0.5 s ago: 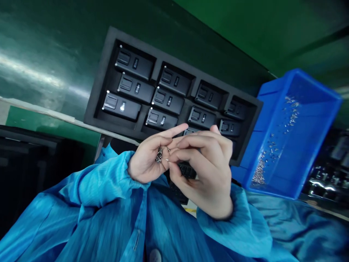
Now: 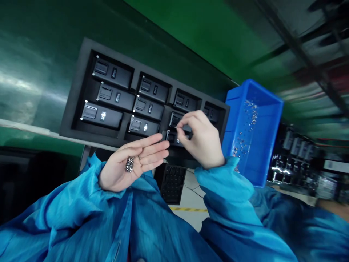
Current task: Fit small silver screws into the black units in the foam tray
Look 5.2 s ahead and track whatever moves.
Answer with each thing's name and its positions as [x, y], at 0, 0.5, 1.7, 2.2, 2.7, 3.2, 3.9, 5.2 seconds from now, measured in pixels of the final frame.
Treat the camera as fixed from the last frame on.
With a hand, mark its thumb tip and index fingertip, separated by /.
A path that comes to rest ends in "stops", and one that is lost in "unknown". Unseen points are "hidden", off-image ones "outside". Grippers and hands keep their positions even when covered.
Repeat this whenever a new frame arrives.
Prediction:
handful of small silver screws: [130, 164] [124, 168] [132, 165] [135, 164] [136, 162] [129, 162] [128, 163] [134, 167]
small silver screw: hidden hidden hidden hidden [139, 165] [173, 114] hidden hidden
left hand: [142, 149]/[159, 136] [137, 165]/[154, 136] [132, 132]/[163, 129] [134, 133]/[163, 130] [134, 133]/[160, 130] [129, 133]/[152, 129] [127, 134]/[152, 131] [133, 139]/[161, 131]
right hand: [182, 127]/[180, 128] [173, 124]/[172, 126] [146, 164]/[146, 166] [145, 160]/[144, 162] [147, 159]/[145, 163] [178, 112]/[176, 113] [180, 121]/[171, 113] [141, 155]/[143, 160]

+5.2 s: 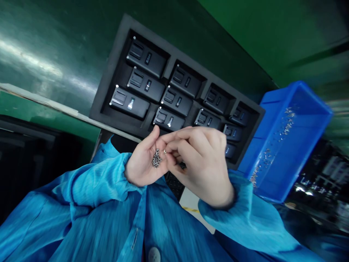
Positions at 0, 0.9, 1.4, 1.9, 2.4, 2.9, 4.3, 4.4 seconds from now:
handful of small silver screws: [156, 159] [158, 160] [159, 160] [159, 159] [153, 154] [151, 153] [152, 159] [153, 159]
small silver screw: hidden hidden hidden [164, 150] [214, 103] hidden hidden hidden
left hand: [159, 130]/[193, 126] [162, 129]/[196, 126] [161, 129]/[191, 125] [161, 128]/[193, 125] [157, 124]/[184, 124] [155, 124]/[183, 124] [151, 127]/[179, 125] [151, 127]/[178, 125]
right hand: [169, 148]/[170, 153] [171, 151]/[171, 154] [168, 150]/[168, 152] [171, 149]/[170, 151] [220, 104]/[218, 103] [210, 99]/[207, 100] [159, 150]/[160, 152] [161, 150]/[159, 151]

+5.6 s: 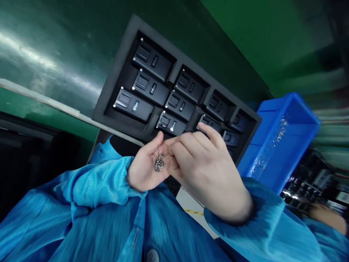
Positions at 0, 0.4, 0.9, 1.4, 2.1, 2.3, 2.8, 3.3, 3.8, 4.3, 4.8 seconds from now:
handful of small silver screws: [159, 164] [158, 163] [160, 164] [160, 167] [160, 171] [157, 172] [158, 167] [159, 161] [159, 157] stops
small silver screw: hidden hidden hidden hidden hidden [184, 152] [185, 150] [189, 142] hidden hidden hidden
left hand: [161, 135]/[183, 147] [167, 135]/[197, 136] [165, 135]/[198, 135] [162, 134]/[187, 154] [171, 139]/[193, 153] [181, 148]/[198, 151] [185, 146]/[185, 153] [185, 140]/[188, 142] [173, 131]/[187, 135] [168, 128]/[186, 134] [161, 121]/[198, 125]
right hand: [173, 151]/[174, 155] [175, 150]/[176, 156] [178, 158]/[176, 161] [171, 157]/[172, 161] [177, 152]/[176, 158] [186, 149]/[187, 151] [191, 148]/[188, 151] [202, 138]/[201, 140] [223, 90]/[218, 92] [219, 91]/[213, 92] [236, 105]/[229, 92]

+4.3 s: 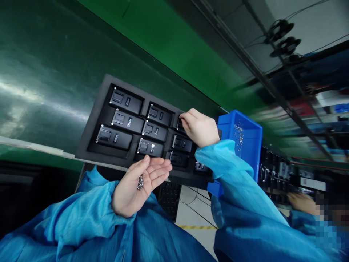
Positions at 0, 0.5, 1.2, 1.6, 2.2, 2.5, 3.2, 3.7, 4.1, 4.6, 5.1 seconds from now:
handful of small silver screws: [140, 182] [141, 183] [158, 198] [157, 198] [166, 202] hidden hidden hidden hidden [161, 201] [161, 199]
small silver screw: hidden hidden hidden hidden hidden [187, 189] [184, 186] [186, 190] [197, 193] hidden hidden
left hand: [147, 156]/[161, 160] [140, 151]/[168, 152] [155, 164]/[182, 165] [158, 166]/[180, 166] [180, 181]/[191, 182] [186, 186]/[185, 192] [183, 183]/[181, 187] [184, 186]/[184, 190] [186, 187]/[189, 190] [172, 176]/[180, 182] [170, 174]/[180, 182]
right hand: [183, 119]/[180, 118] [195, 130]/[188, 121] [171, 192]/[166, 195] [171, 191]/[164, 188] [191, 188]/[190, 193] [190, 188]/[189, 190] [187, 187]/[186, 187] [190, 190]/[190, 193] [202, 190]/[205, 195] [202, 172]/[199, 174] [201, 171]/[200, 173]

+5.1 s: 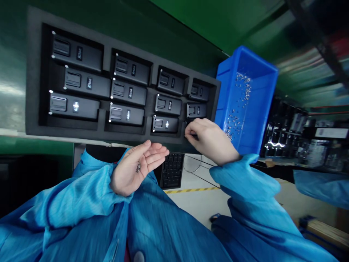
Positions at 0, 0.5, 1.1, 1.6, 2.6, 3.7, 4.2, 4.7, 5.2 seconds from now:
small silver screw: hidden hidden hidden hidden hidden hidden [147, 163] [189, 123] [188, 123]
left hand: [149, 141]/[159, 146] [139, 130]/[171, 134] [136, 128]/[167, 129] [137, 129]/[167, 130] [140, 135]/[170, 129] [144, 139]/[159, 146] [144, 137]/[166, 144] [136, 133]/[163, 134] [135, 133]/[161, 134]
right hand: [190, 134]/[188, 136] [189, 133]/[199, 130] [148, 154]/[147, 158] [151, 150]/[151, 153] [150, 155]/[151, 158] [148, 158]/[149, 162] [156, 158]/[155, 162] [194, 123]/[192, 124] [190, 120]/[189, 122]

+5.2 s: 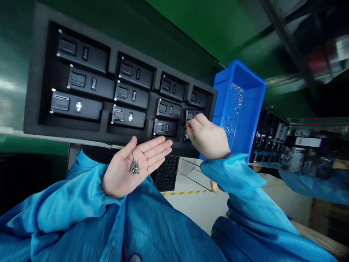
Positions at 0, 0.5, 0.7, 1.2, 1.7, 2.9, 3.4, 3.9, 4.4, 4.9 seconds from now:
small silver screw: hidden hidden hidden hidden hidden hidden hidden hidden [171, 156] [187, 123]
right hand: [190, 125]/[188, 127] [190, 126]/[186, 126] [190, 127]/[187, 127] [190, 126]/[186, 127] [191, 127]/[189, 128] [198, 136]/[190, 128] [145, 164]/[145, 169] [145, 160]/[141, 162] [179, 148]/[175, 153] [194, 122]/[189, 124]

